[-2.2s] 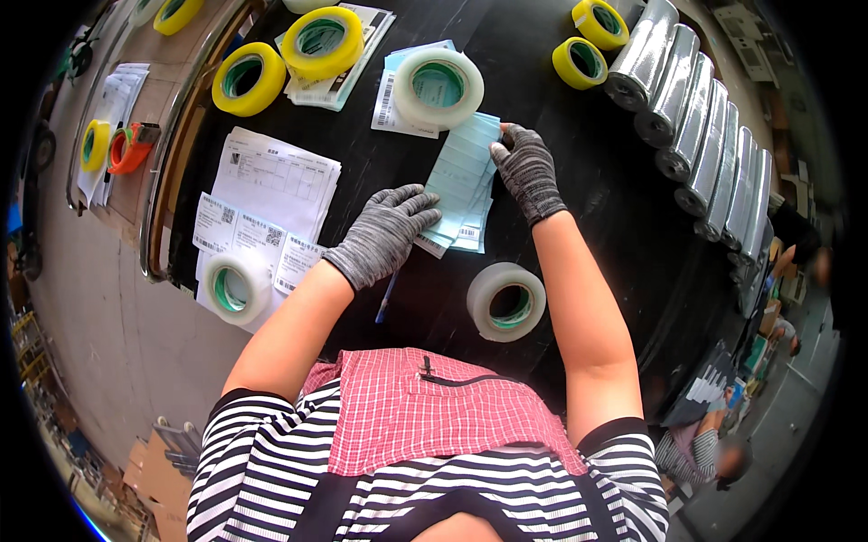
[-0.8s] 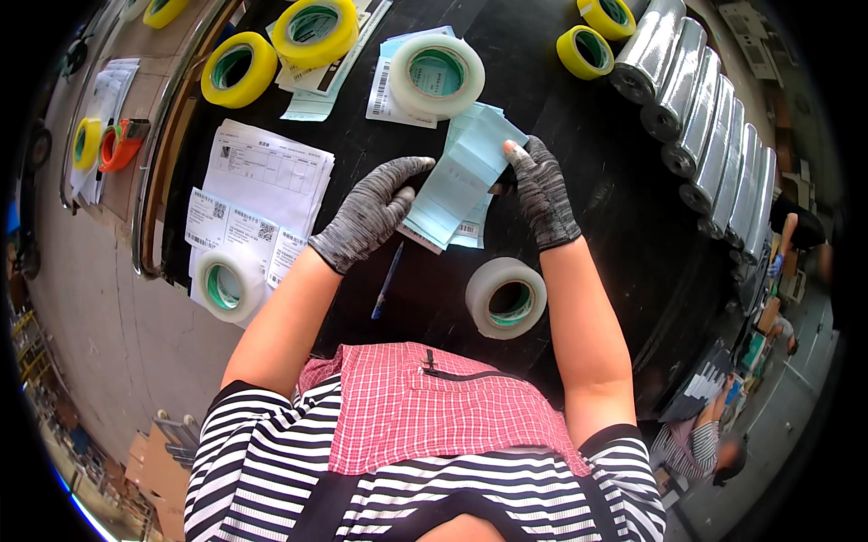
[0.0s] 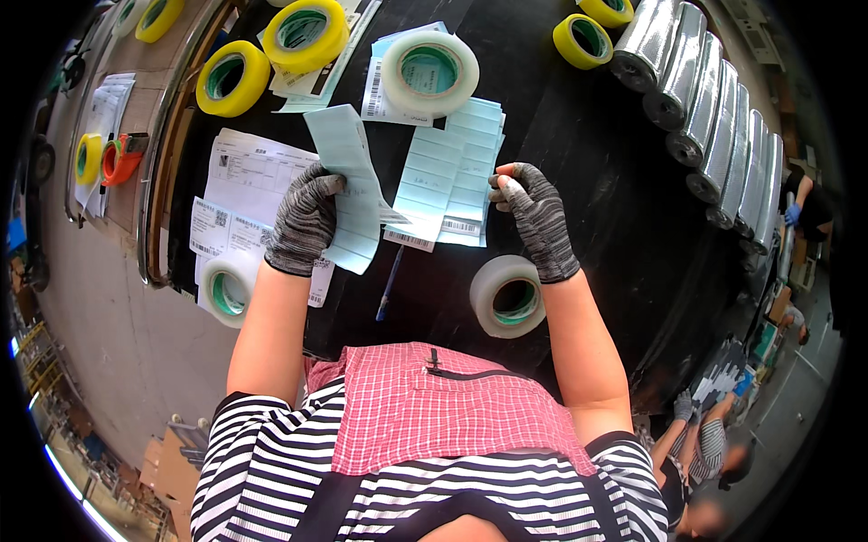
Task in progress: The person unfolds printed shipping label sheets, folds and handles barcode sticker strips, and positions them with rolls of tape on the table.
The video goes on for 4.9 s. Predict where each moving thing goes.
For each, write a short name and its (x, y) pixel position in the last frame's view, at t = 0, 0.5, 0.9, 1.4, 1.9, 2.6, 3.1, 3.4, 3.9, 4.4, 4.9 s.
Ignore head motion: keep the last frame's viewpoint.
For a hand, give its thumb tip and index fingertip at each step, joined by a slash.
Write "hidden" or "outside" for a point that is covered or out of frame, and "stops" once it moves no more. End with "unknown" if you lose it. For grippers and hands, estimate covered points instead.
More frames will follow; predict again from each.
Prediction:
long barcode sticker strip with blue backing: (351, 190) (349, 204) (339, 210) (394, 249) (366, 243) (363, 248) (368, 261) (288, 290) (248, 347) (268, 346) (227, 281)
short folded blue-backed sticker strip: hidden hidden hidden hidden (399, 226) (385, 232) (393, 269) (394, 288) (376, 330) (345, 284) (325, 196)
folded blue barcode label sheet: (425, 187) (425, 187) (422, 188) (461, 181) (461, 181) (461, 181) (461, 181) (461, 181) hidden hidden hidden
clear tape roll with green core: (509, 297) (509, 297) (509, 297) (509, 297) (508, 296) (497, 171) (489, 170) stops
left hand: (336, 182)/(349, 165) (333, 196)/(347, 181) (323, 196)/(343, 186) (378, 243)/(390, 225) (345, 235)/(359, 223) (329, 245)/(349, 226) (344, 270)/(362, 243) (271, 293)/(287, 263) (238, 353)/(238, 325) (251, 341)/(253, 328) (209, 278)/(217, 261)
right hand: (506, 176)/(499, 173) (447, 171)/(463, 134) (445, 172)/(458, 140) (439, 244)/(444, 226) (525, 304)/(527, 262) (515, 167)/(528, 142) (416, 283)/(410, 269) (428, 283)/(419, 263) (411, 322)/(407, 305) (386, 285)/(384, 272) (365, 207)/(365, 197)

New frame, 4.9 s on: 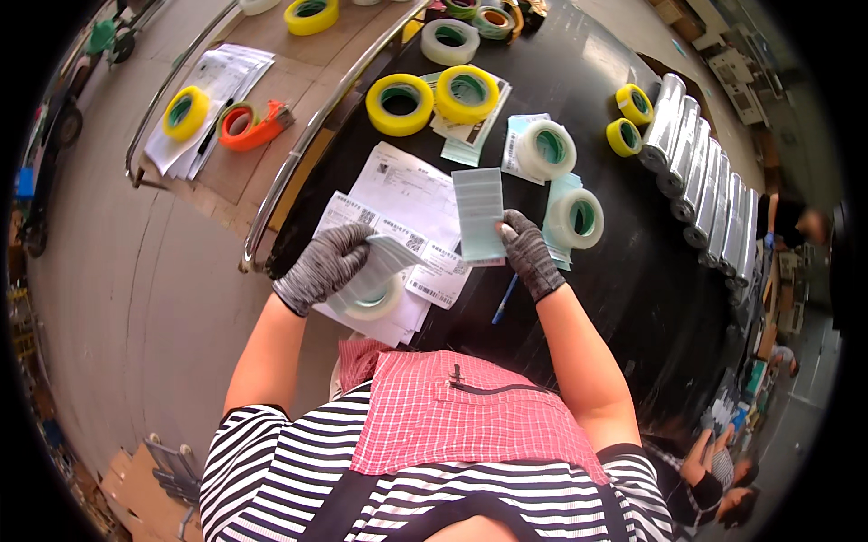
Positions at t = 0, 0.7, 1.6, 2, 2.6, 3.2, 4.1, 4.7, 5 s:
long barcode sticker strip with blue backing: (382, 264) (486, 261) (483, 239) (519, 265) (544, 318) (556, 334) (526, 318) (509, 319) (509, 319)
short folded blue-backed sticker strip: (479, 215) (524, 217) stops
left hand: (365, 257)/(374, 245) (495, 234)/(505, 216) (483, 203)/(486, 186) (495, 246)/(503, 219) (493, 329)/(546, 317) (511, 330)/(560, 327) (468, 273)/(477, 266) (421, 250)/(428, 240) (423, 255)/(431, 244)
right hand: (501, 231)/(497, 225) (544, 231)/(543, 236) (568, 237)/(556, 243) (542, 266)/(527, 266) (580, 309)/(551, 291) (582, 327)/(550, 309) (574, 371)/(568, 361) (579, 381)/(573, 358) (578, 377)/(574, 359)

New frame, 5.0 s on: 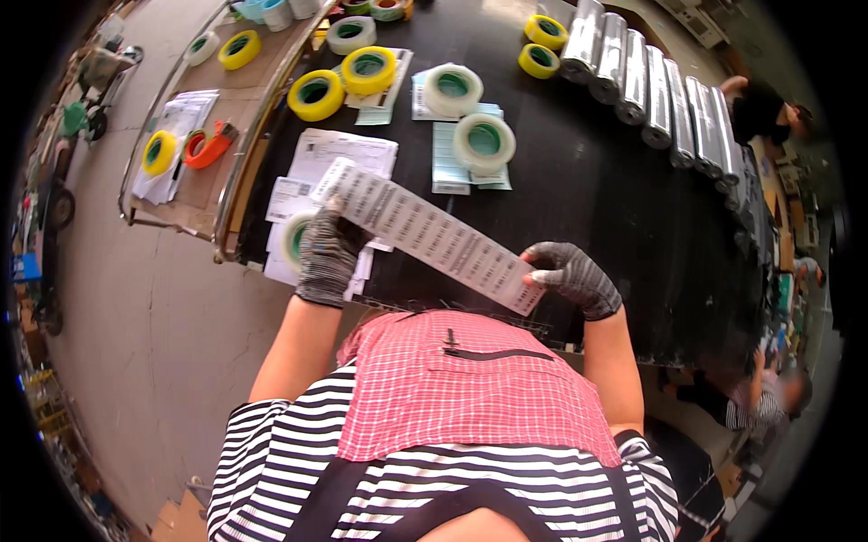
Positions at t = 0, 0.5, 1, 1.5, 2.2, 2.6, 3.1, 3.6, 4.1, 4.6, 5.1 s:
long barcode sticker strip with blue backing: (429, 236) (436, 243) (435, 243) (438, 244) (441, 245) (442, 244) (458, 247) (458, 248) (449, 236) (466, 250) (458, 248)
left hand: (335, 199)/(346, 193) (402, 233)/(414, 219) (376, 220)/(396, 213) (398, 232)/(406, 212) (427, 251)/(430, 223) (414, 235)/(417, 210) (441, 247)/(443, 220) (434, 234)/(442, 211) (432, 230)/(435, 206) (448, 249)/(453, 246) (441, 242)/(450, 230)
right hand: (528, 281)/(522, 266) (473, 260)/(464, 231) (473, 262)/(466, 263) (469, 260)/(465, 263) (468, 249)/(459, 258) (477, 234)/(465, 247) (469, 222)/(461, 228) (469, 227)/(463, 230) (471, 229)/(464, 233) (483, 213)/(470, 218) (477, 227)/(470, 229)

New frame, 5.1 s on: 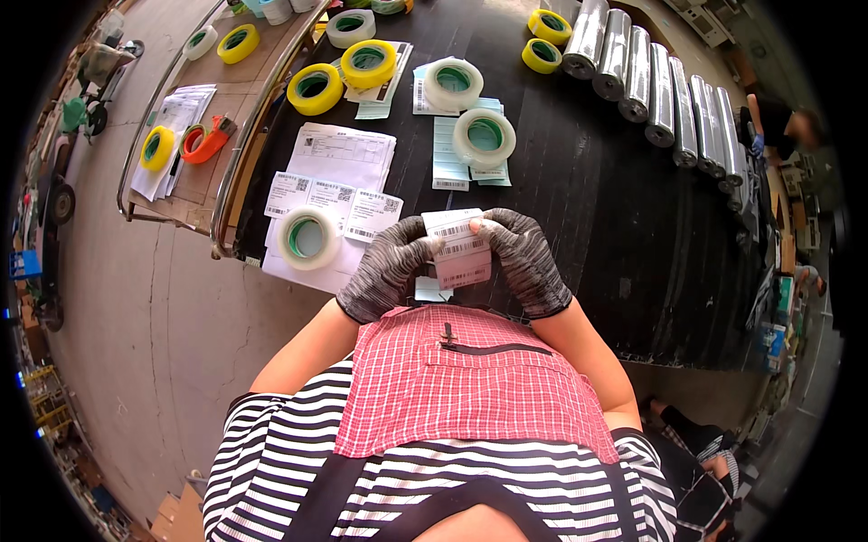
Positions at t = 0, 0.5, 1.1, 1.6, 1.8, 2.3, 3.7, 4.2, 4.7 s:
long barcode sticker strip with blue backing: (457, 247) (441, 234) (403, 216) (407, 227) (452, 275) (409, 252) (313, 237) (315, 238) (321, 235)
clear tape roll with green core: (308, 237) (308, 237) (308, 237) (308, 237) (308, 237) (308, 237) (313, 245) (307, 246) (300, 254)
left hand: (440, 241)/(450, 227) (420, 230)/(423, 213) (390, 215)/(398, 181) (417, 244)/(427, 217) (442, 269)/(450, 231) (373, 249)/(389, 212) (309, 257)/(294, 243) (307, 261)/(294, 246) (301, 258)/(289, 246)
right hand: (477, 225)/(469, 227) (471, 246)/(459, 243) (478, 276)/(468, 268) (460, 245)/(446, 242) (488, 215)/(463, 231) (458, 260)/(457, 253) (358, 234)/(365, 229) (365, 239)/(371, 232) (360, 248)/(368, 245)

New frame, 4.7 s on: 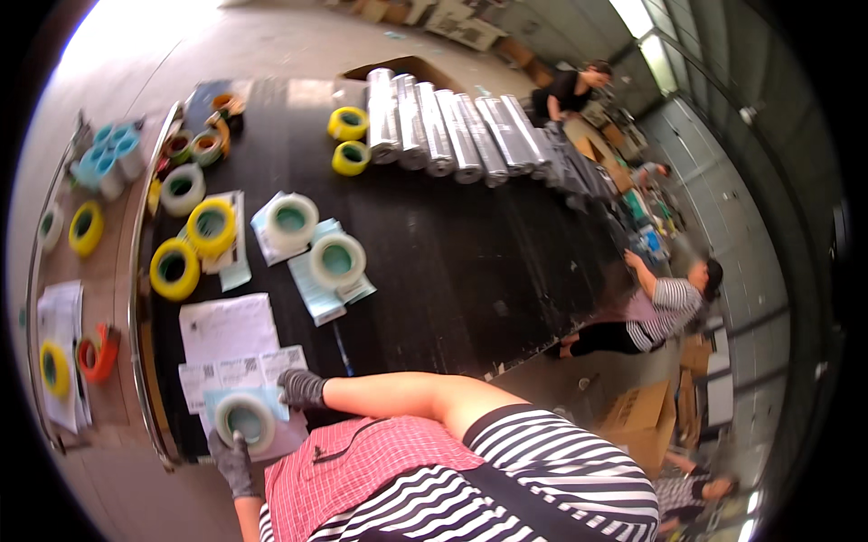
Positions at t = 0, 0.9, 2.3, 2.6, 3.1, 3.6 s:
left hand: (239, 424)/(220, 417) (207, 397)/(188, 387) (431, 378)/(430, 371) (432, 375)/(432, 368) (419, 374)/(426, 352) (415, 373)/(427, 350)
right hand: (284, 392)/(287, 386) (331, 372)/(330, 375) (481, 367)/(476, 368) (487, 382)/(481, 382) (475, 447)/(475, 452) (472, 426)/(470, 428)

